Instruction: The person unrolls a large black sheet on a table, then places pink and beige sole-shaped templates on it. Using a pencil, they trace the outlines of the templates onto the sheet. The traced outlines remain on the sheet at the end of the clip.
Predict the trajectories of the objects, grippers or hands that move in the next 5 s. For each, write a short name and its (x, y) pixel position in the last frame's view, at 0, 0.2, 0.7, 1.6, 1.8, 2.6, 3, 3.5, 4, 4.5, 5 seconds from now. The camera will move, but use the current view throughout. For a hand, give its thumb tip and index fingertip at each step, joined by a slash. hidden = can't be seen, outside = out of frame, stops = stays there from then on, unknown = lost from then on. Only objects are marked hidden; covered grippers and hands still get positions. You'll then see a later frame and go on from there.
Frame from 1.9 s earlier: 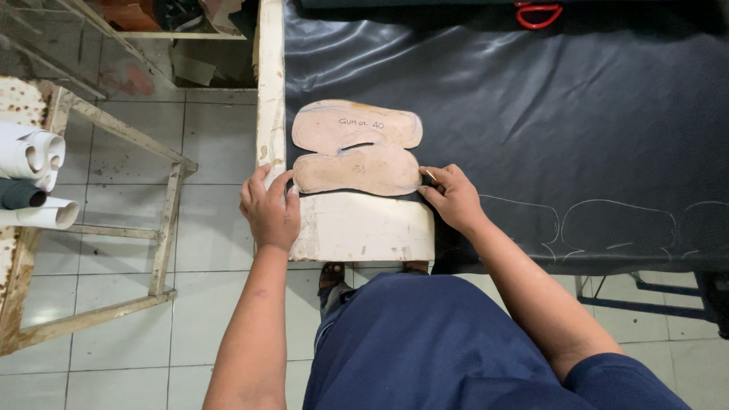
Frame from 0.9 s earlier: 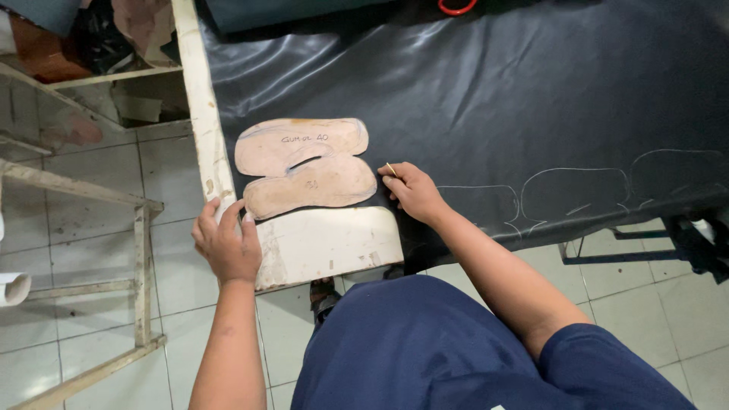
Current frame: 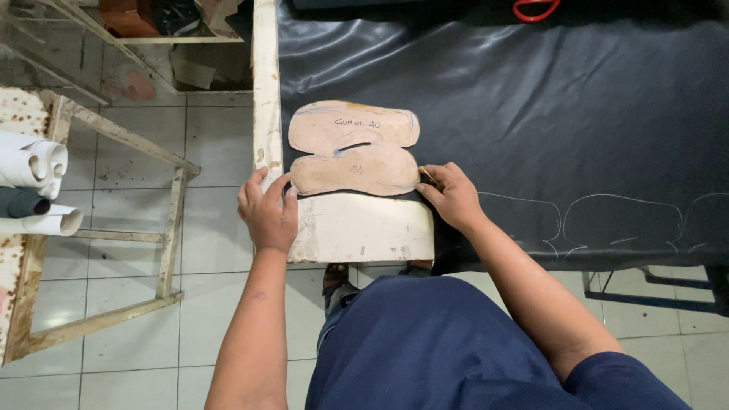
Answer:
thin marking pencil: (428, 175) (427, 174) (425, 175) (356, 166) (356, 173) (289, 178) (317, 155) (350, 127) (383, 100) (421, 137) (426, 159)
left hand: (293, 195)/(291, 178) (294, 195)/(291, 178) (296, 192)/(296, 177) (404, 206)/(394, 182) (404, 205)/(393, 177) (403, 189)/(401, 166) (394, 204)/(390, 191) (391, 200)/(385, 183) (387, 204)/(384, 182) (380, 201)/(382, 189) (377, 190)/(383, 189)
right hand: (418, 186)/(422, 169) (418, 186)/(422, 169) (416, 185)/(419, 169) (354, 167)/(356, 165) (355, 174)/(356, 172) (277, 182)/(283, 182) (303, 144)/(305, 143) (266, 111)/(271, 110) (377, 92)/(378, 90) (418, 137)/(418, 133) (425, 161)/(427, 155)

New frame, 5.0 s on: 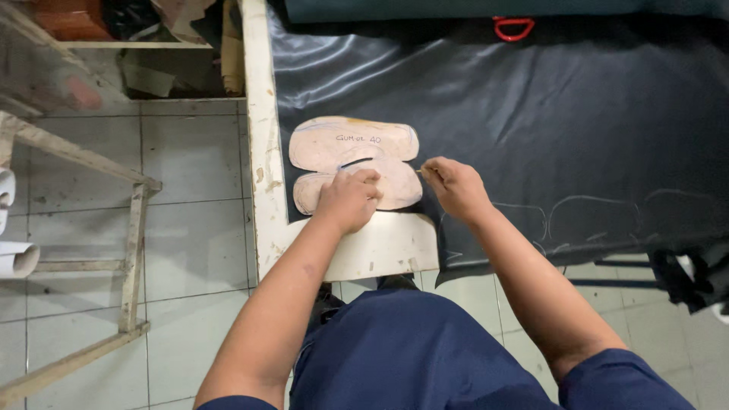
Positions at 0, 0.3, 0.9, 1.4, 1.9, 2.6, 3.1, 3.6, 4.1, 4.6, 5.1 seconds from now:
beige double-sole template: (355, 164) (358, 165) (359, 167) (359, 169) (357, 169) (372, 168) (486, 159) (463, 162) stops
thin marking pencil: (423, 171) (421, 200) (400, 181) (351, 166) (351, 166) (475, 175) (549, 181) (533, 183) (536, 186) stops
left hand: (375, 203)/(379, 201) (382, 181)/(382, 189) (373, 197)/(378, 187) (364, 220)/(371, 200) (362, 221)/(368, 205) (357, 213)/(356, 179) (410, 205)/(401, 180) (415, 208)/(408, 183) stops
right hand: (423, 173)/(424, 167) (420, 205)/(421, 200) (393, 181)/(392, 179) (357, 155)/(358, 157) (354, 164)/(355, 161) (426, 198)/(432, 196) (535, 187)/(534, 169) (518, 183)/(518, 175) stops

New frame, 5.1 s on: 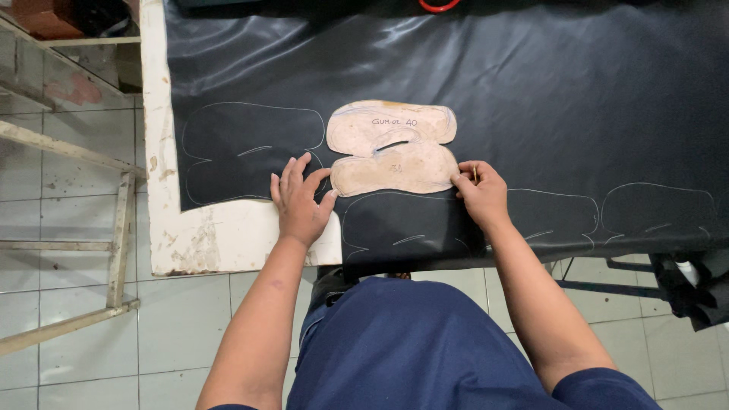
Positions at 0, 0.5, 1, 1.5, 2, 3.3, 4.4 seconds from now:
thin marking pencil: (475, 173) (464, 162) (381, 175) (345, 182) (332, 162) (459, 105) (408, 194)
left hand: (335, 195)/(329, 174) (400, 212)/(390, 184) (424, 207)/(415, 192) (423, 213)/(425, 196) (422, 217)/(425, 198) (411, 222)/(416, 189) (411, 151)/(409, 173)
right hand: (451, 171)/(457, 164) (443, 162)/(452, 159) (378, 181)/(381, 179) (345, 188)/(344, 187) (330, 166)/(327, 164) (448, 103)/(450, 99) (407, 197)/(408, 191)

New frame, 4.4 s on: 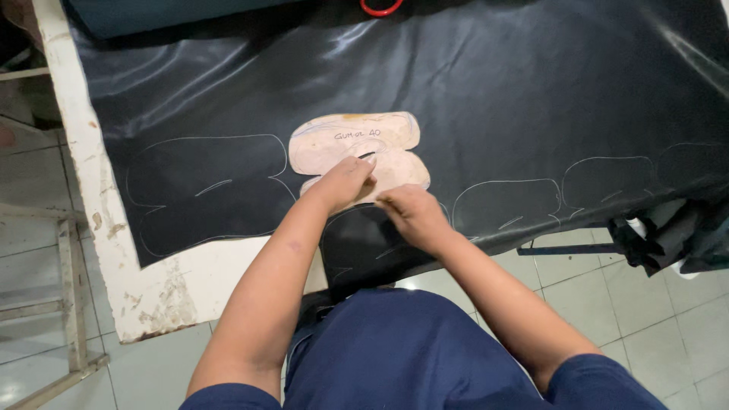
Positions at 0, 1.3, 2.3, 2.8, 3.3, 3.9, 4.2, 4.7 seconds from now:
beige double-sole template: (359, 159) (362, 163) (495, 154) (473, 142) (461, 140) stops
thin marking pencil: (382, 203) (354, 168) (557, 184) (550, 153) (536, 147) stops
left hand: (377, 159)/(377, 180) (370, 215)/(376, 195) (357, 204)/(345, 167) (386, 197)/(373, 167) (418, 191)/(410, 171) (414, 192)/(406, 172) (415, 190)/(402, 173) (416, 191)/(409, 173)
right hand: (381, 206)/(381, 199) (361, 163)/(361, 159) (538, 185)/(543, 177) (529, 158)/(533, 149) (521, 153)/(522, 152) stops

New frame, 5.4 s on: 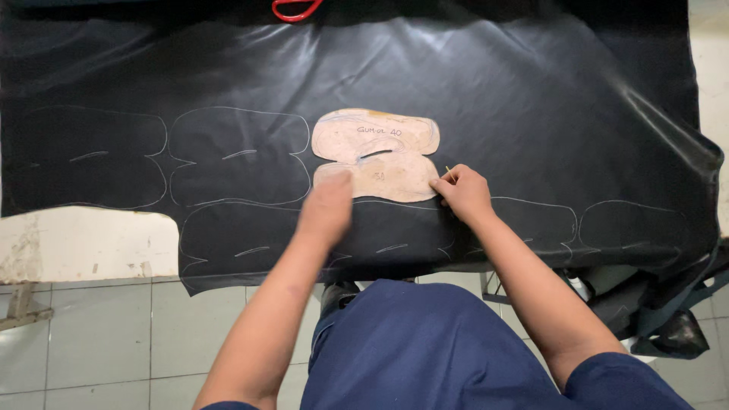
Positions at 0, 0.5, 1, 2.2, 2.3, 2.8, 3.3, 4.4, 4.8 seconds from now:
thin marking pencil: (449, 172) (359, 177) (338, 184) (318, 157) (333, 150) (307, 123) (403, 106) (430, 198) (366, 201)
left hand: (348, 199)/(354, 184) (407, 216)/(404, 191) (407, 223)/(407, 195) (401, 212)/(406, 188) (398, 212)/(400, 193) (396, 211)/(397, 192) (391, 221)/(398, 191) (392, 167)/(392, 177) (382, 162)/(393, 176)
right hand: (432, 181)/(444, 183) (357, 182)/(359, 180) (338, 192)/(339, 194) (313, 162)/(317, 158) (326, 156)/(332, 155) (299, 123)/(303, 121) (397, 104)/(401, 103) (426, 202)/(428, 198) (369, 203)/(368, 200)

